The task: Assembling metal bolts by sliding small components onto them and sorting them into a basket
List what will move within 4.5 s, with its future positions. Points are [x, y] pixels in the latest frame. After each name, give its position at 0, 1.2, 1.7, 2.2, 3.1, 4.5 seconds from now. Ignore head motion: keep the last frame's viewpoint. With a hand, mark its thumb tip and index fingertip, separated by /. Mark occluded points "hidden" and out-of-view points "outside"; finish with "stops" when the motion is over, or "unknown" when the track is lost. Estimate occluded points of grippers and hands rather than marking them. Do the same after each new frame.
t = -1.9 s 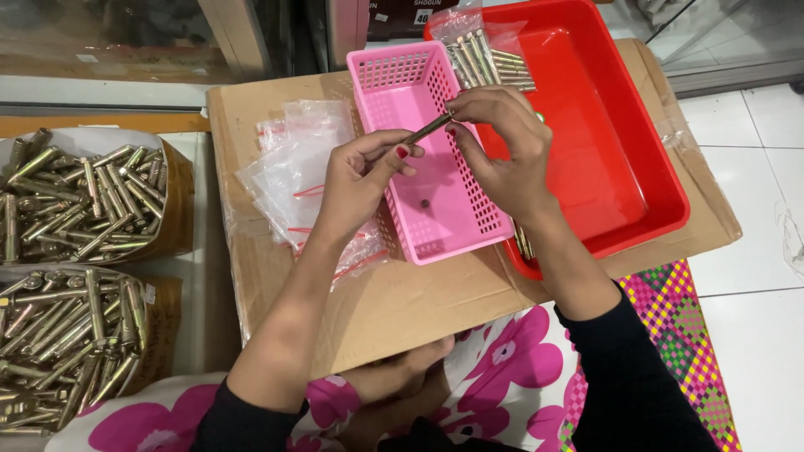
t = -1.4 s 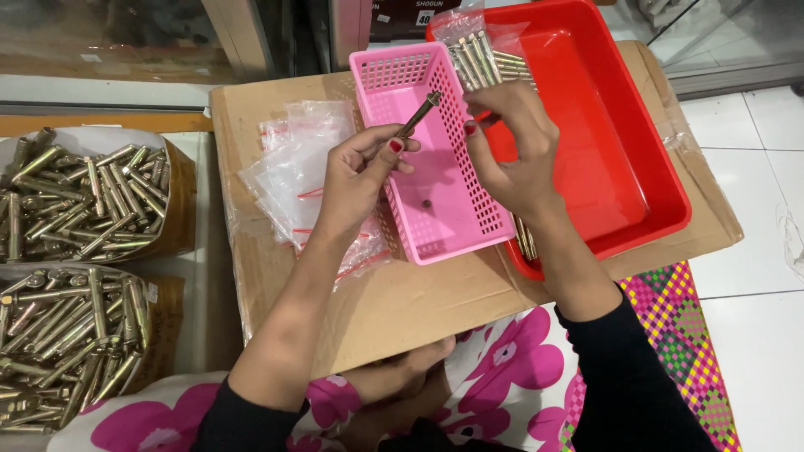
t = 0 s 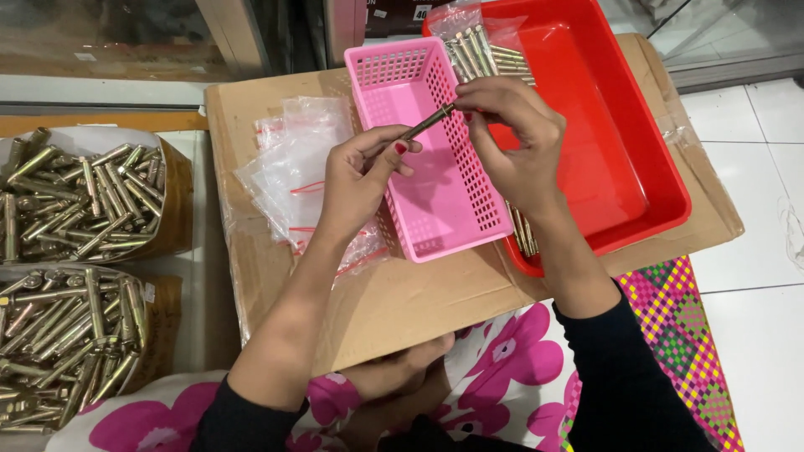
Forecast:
small metal nut: [459, 105] [460, 128] [458, 120] [460, 124] [457, 126] [453, 126]
right hand: [471, 118]/[459, 103] [456, 122]/[462, 125] [472, 133]/[459, 112] [481, 133]/[461, 102] [465, 130]/[463, 121] [452, 136]/[459, 106]

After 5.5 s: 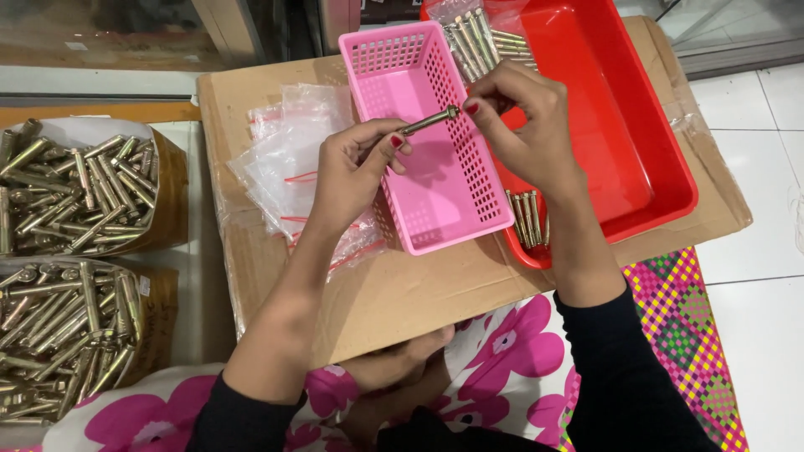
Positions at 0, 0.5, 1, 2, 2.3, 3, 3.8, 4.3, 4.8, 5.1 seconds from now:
gold anchor bolt: [425, 123] [436, 125] [563, 175] [527, 187] [531, 195] [533, 200] stops
small metal nut: [454, 112] [472, 110] [602, 157] hidden hidden hidden hidden hidden hidden hidden
left hand: [400, 142]/[408, 122] [422, 150]/[427, 123] [553, 262]/[562, 241] [553, 256]/[536, 215] [554, 274]/[545, 228] [116, 412]/[112, 375] [9, 387]/outside outside outside outside
right hand: [467, 107]/[468, 106] [461, 119]/[455, 110] [585, 167]/[613, 151] [549, 206]/[538, 181] [550, 204]/[546, 173] [387, 264]/[371, 227] [57, 342]/[28, 339] [54, 344]/[31, 327] outside outside

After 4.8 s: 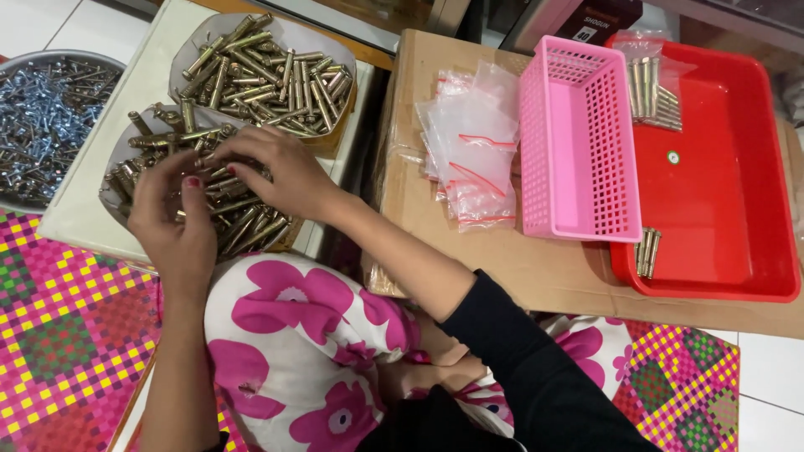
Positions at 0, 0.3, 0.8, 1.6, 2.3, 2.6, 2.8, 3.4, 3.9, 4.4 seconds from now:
gold anchor bolt: [216, 175] [320, 116] [636, 185] [646, 200] [626, 202] [634, 201] [634, 204] [642, 203] stops
small metal nut: hidden [292, 141] [609, 171] [616, 188] [609, 187] [608, 188] [611, 190] stops
left hand: [194, 183]/[192, 154] [291, 176]/[273, 143] [613, 184]/[623, 163] [611, 196]/[615, 179] [606, 187]/[608, 180] [605, 187]/[607, 180] [610, 190]/[611, 183] [619, 195]/[604, 193] [622, 190]/[624, 172] [617, 194]/[627, 171]
right hand: [234, 167]/[217, 158] [323, 117]/[320, 92] [658, 194]/[638, 181] [670, 210]/[670, 206] [650, 213]/[636, 210] [655, 212]/[649, 206] [660, 216]/[644, 211] [670, 219]/[671, 215] [679, 219]/[678, 216] [680, 217]/[676, 215]

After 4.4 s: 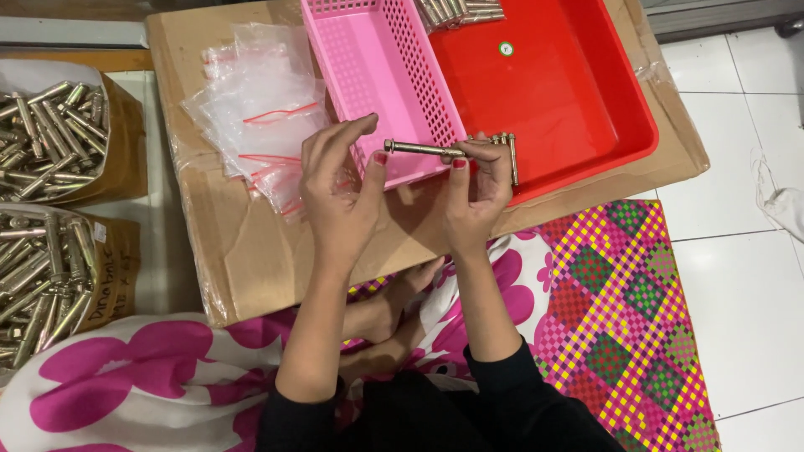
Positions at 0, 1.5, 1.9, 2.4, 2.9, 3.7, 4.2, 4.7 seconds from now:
left hand: [383, 151]/[379, 122] [387, 156]/[384, 142] [386, 153]/[385, 141] [381, 153]/[376, 145] [384, 157]/[379, 150] [384, 161]/[385, 143] [388, 163]/[380, 137] [384, 158]/[377, 140]

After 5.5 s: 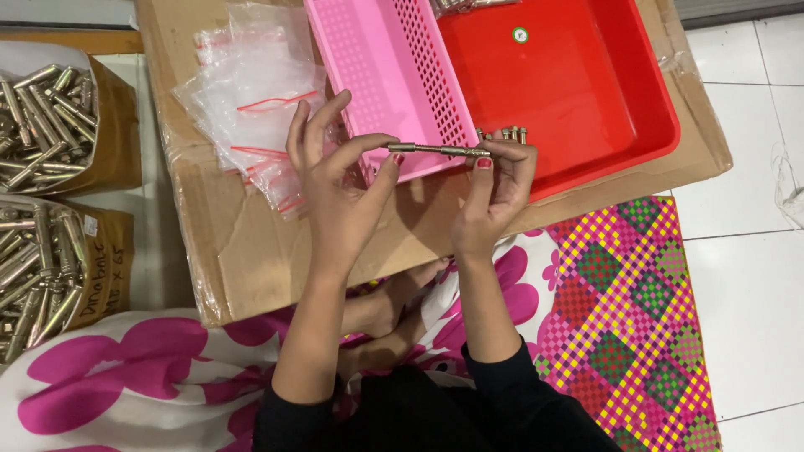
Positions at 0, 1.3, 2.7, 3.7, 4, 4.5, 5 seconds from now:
gold anchor bolt: [442, 149] [432, 154] [416, 161] stops
left hand: [399, 165]/[395, 151] [410, 166]/[408, 155] [329, 164]/[332, 143] outside outside outside outside
right hand: [480, 161]/[487, 147] [460, 161]/[464, 149] [422, 171]/[419, 135] outside outside outside outside

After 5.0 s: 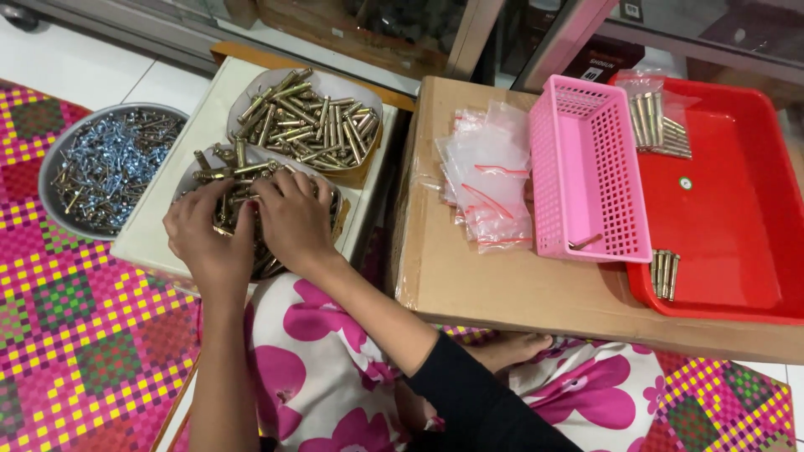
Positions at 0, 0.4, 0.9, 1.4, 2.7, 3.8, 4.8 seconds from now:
gold anchor bolt: hidden [366, 190] [604, 240] [633, 233] [637, 239] [636, 239] [623, 238]
left hand: [249, 207]/[230, 185] [358, 193]/[349, 167] [591, 233]/[600, 221] [620, 229]/[625, 219] [613, 228]/[631, 202] [613, 232]/[624, 223] [607, 227]/[600, 225]
right hand: [260, 200]/[257, 194] [371, 195]/[361, 189] [618, 248]/[594, 238] [643, 239]/[628, 238] [648, 246]/[634, 244] [647, 245]/[630, 243] [632, 241]/[621, 239]

